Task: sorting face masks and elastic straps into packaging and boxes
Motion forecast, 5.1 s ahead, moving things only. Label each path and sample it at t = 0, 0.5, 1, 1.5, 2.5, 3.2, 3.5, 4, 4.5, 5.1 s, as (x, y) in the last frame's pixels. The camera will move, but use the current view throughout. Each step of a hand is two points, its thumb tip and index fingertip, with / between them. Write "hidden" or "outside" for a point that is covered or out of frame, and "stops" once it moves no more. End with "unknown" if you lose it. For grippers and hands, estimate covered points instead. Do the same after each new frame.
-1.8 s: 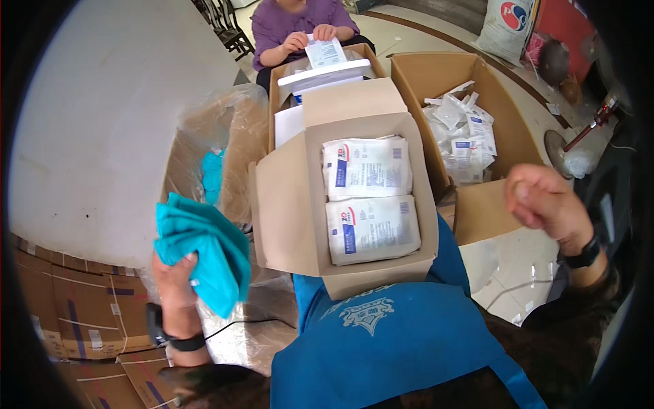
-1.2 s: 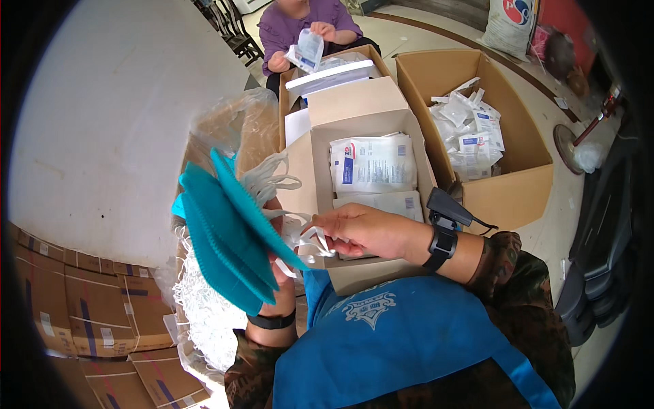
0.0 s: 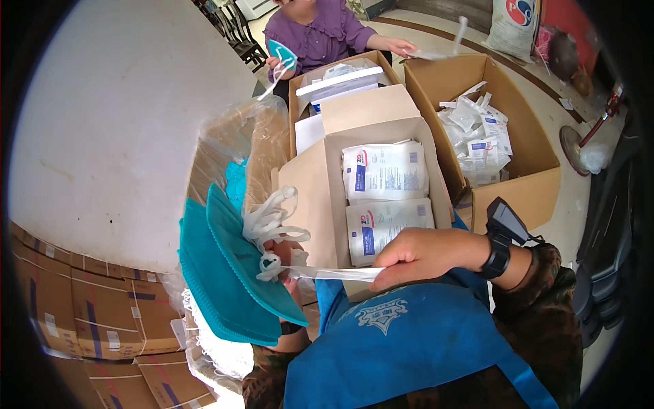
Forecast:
stack of teal face masks: (233, 268) (225, 252) (230, 227) (244, 205) (263, 186) (232, 223) (370, 302) (237, 231) (320, 233) (372, 242)
bunch of white elastic straps: (286, 245) (306, 249) (325, 249) (333, 249) (335, 241) (342, 261) (368, 257) (215, 213) (286, 241) hidden
left hand: (238, 265)/(255, 241) (229, 219)/(243, 189) (245, 228)/(249, 191) (242, 227)/(261, 221) (241, 210)/(267, 197) (226, 238)/(249, 208) (328, 303)/(343, 275) (226, 241)/(224, 229) (299, 239)/(298, 216) (360, 261)/(341, 226)
right hand: (376, 286)/(384, 285) (367, 278)/(373, 295) (354, 248)/(338, 257) (357, 276)/(335, 270) (351, 250)/(333, 228) (387, 264)/(394, 285) (397, 276)/(407, 278) (514, 286)/(516, 302) (511, 246)/(503, 245) (460, 250)/(453, 197)

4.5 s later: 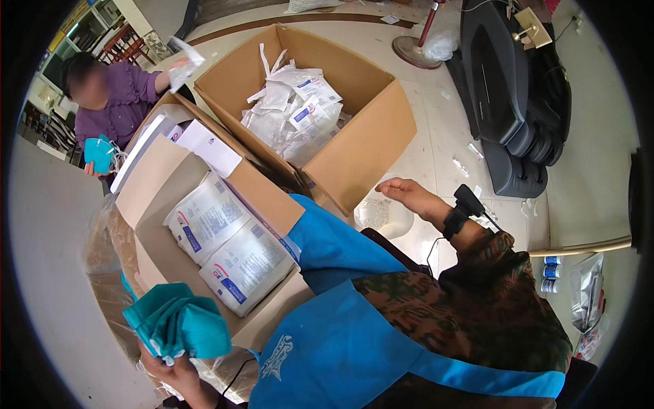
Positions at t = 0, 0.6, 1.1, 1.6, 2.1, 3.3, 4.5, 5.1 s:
stack of teal face masks: (182, 322) (215, 310) (202, 322) (195, 286) (180, 287) (275, 406) (154, 299) (201, 291)
bunch of white elastic straps: (163, 348) hidden hidden (235, 329) (214, 312) (340, 402) (208, 312) (218, 324)
left hand: (172, 339)/(156, 322) (212, 337)/(187, 309) (211, 308)/(166, 288) (208, 318)/(178, 303) (187, 315)/(169, 303) outside (187, 338)/(166, 335) (224, 330)/(206, 318)
right hand: (384, 189)/(376, 192) (282, 277)/(241, 228) (219, 338)/(181, 313) (170, 273)/(156, 253) (239, 322)/(236, 319) (396, 392)/(400, 368) (198, 293)/(201, 311) (225, 348)/(199, 343)

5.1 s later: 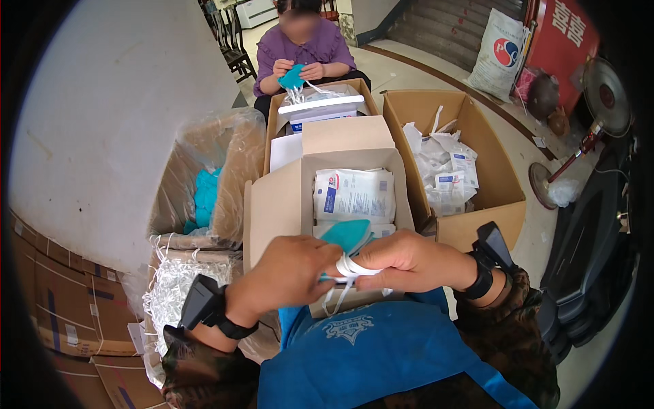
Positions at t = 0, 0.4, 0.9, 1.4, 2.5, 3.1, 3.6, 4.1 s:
stack of teal face masks: (344, 240) (350, 333) (315, 272) (316, 188) (304, 226) (359, 220) (324, 221) (349, 295)
bunch of white elastic straps: (350, 271) (403, 335) (391, 293) (345, 260) (420, 237) (343, 285) (362, 273) (370, 244)
left hand: (329, 279)/(331, 261) (310, 369)/(322, 366) (285, 317)/(286, 314) (300, 240)/(299, 233) (294, 248)/(287, 229) (330, 250)/(323, 221) (316, 243)/(324, 238) (322, 297)/(341, 278)
right hand: (361, 290)/(335, 272) (424, 349)/(425, 341) (410, 298)/(405, 286) (351, 258)/(329, 260) (420, 232)/(415, 226) (378, 212)/(360, 204) (377, 224)/(345, 247) (382, 278)/(368, 263)

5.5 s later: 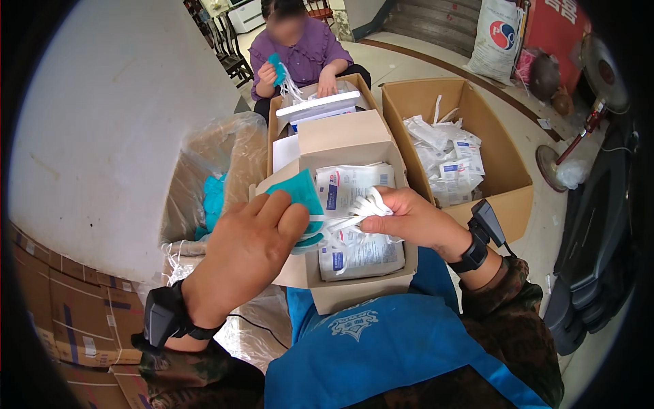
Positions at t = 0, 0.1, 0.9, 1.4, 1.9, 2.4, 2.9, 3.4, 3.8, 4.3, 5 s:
stack of teal face masks: (298, 204) (301, 207) (341, 267) (336, 358) (272, 233) (301, 190) (357, 258) (187, 209) (210, 204) stops
bunch of white elastic straps: (363, 212) (359, 212) (372, 260) (430, 349) (404, 235) (337, 263) (373, 250) (437, 238) (370, 226) (340, 252) hidden
white printed mask packet: (360, 256) (360, 256) (360, 256) (360, 256) (360, 256) (360, 256) (360, 256) (360, 256) (360, 256) (348, 253) (337, 249)
left hand: (287, 232)/(289, 224) (287, 235)/(290, 227) (322, 300)/(323, 286) (295, 391)/(290, 390) (246, 269)/(239, 261) (281, 231)/(285, 225) (345, 287)/(336, 271) (180, 211)/(174, 207) (260, 220)/(256, 208) (344, 260)/(324, 218) (179, 331)/(156, 322)
right hand: (358, 231)/(348, 222) (361, 227)/(352, 217) (383, 292)/(382, 281) (442, 385)/(454, 358) (397, 256)/(390, 238) (335, 233)/(312, 236) (389, 263)/(378, 257) (431, 260)/(432, 254) (364, 219)/(357, 223) (339, 272)/(327, 259) (346, 224)/(341, 221)

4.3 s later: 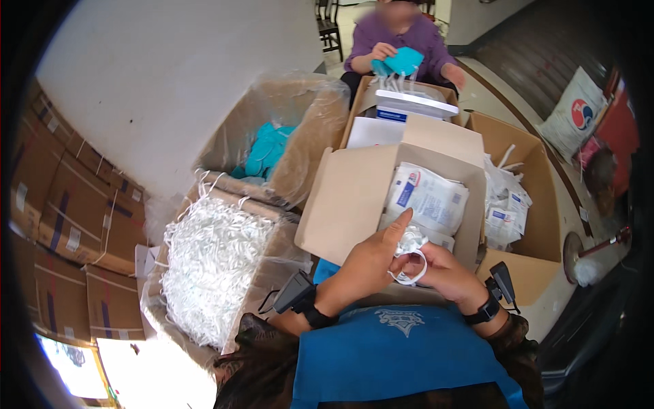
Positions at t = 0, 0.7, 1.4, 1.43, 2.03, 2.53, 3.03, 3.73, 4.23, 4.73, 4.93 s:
white printed mask packet: (436, 245) (420, 248) (424, 255) (427, 254) (463, 248) (459, 288) (449, 247) (430, 233) (438, 240) (463, 280) (463, 309)
white printed mask packet: (429, 196) (429, 196) (429, 196) (429, 196) (429, 196) (429, 196) (429, 196) (413, 189) (397, 213) (411, 259) (414, 239)
single teal face mask: hidden hidden hidden hidden (433, 245) (404, 233) (370, 220) (334, 271) (350, 268) (383, 284) (363, 256)
left hand: (404, 259)/(407, 212) (182, 260)/(162, 242) (393, 232)/(391, 228) (396, 234)/(394, 231) (373, 196)/(370, 208) (408, 278)/(415, 270) (326, 229)/(311, 227) (344, 202)/(334, 227) (377, 206)/(369, 208) (409, 221)/(401, 232) (377, 194)/(373, 206)
right hand: (405, 269)/(393, 252) (419, 225)/(414, 221) (412, 241)/(418, 234) (414, 241)/(420, 234) (421, 293)/(424, 291) (442, 259)/(448, 254) (441, 216)/(446, 214) (421, 197)/(425, 179) (418, 199)/(418, 192) (422, 245)/(432, 243) (417, 300)/(424, 295)

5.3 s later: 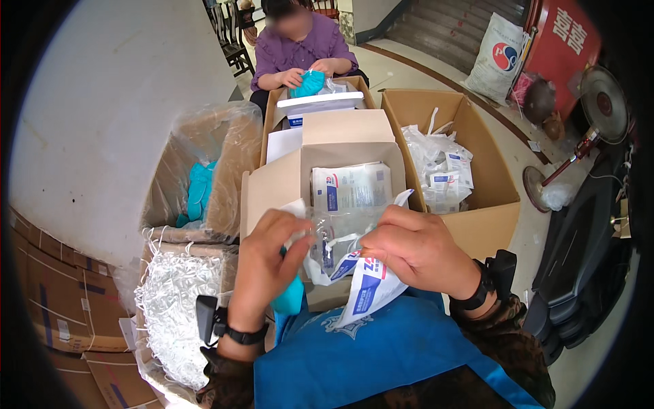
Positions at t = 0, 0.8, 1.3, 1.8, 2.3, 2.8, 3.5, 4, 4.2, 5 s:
white printed mask packet: (378, 283) (375, 269) (386, 240) (369, 216) (371, 228) (367, 266) (373, 321) (371, 301) (379, 307) (367, 317)
white printed mask packet: (340, 251) (333, 258) (334, 216) (336, 209) (330, 219) hidden hidden hidden hidden hidden
white printed mask packet: (350, 188) (350, 188) (350, 188) (324, 182) (325, 199) (337, 240) (375, 225) (370, 228) (371, 226) (375, 221)
single teal face mask: (289, 293) (283, 312) (231, 305) (252, 296) (272, 290) (316, 275) (285, 260) (308, 318) (315, 319) hidden
single teal face mask: (331, 242) (320, 234) (241, 244) (256, 278) (272, 281) (319, 269) (287, 254) hidden hidden hidden
left hand: (310, 242)/(308, 222) (301, 252)/(296, 231) (188, 246)/(187, 237) (193, 246)/(217, 272) (249, 228)/(247, 247) (328, 222)/(325, 221) (281, 192)/(280, 205) (336, 282)/(345, 258) (346, 282)/(351, 256) (350, 281)/(354, 250)
right hand: (369, 254)/(368, 248) (363, 240)/(363, 236) (364, 198)/(365, 196) (341, 192)/(345, 179) (339, 202)/(339, 191) (343, 225)/(345, 219) (396, 303)/(380, 297) (379, 262)/(371, 258) (383, 265)/(375, 260) (373, 275)/(366, 267)

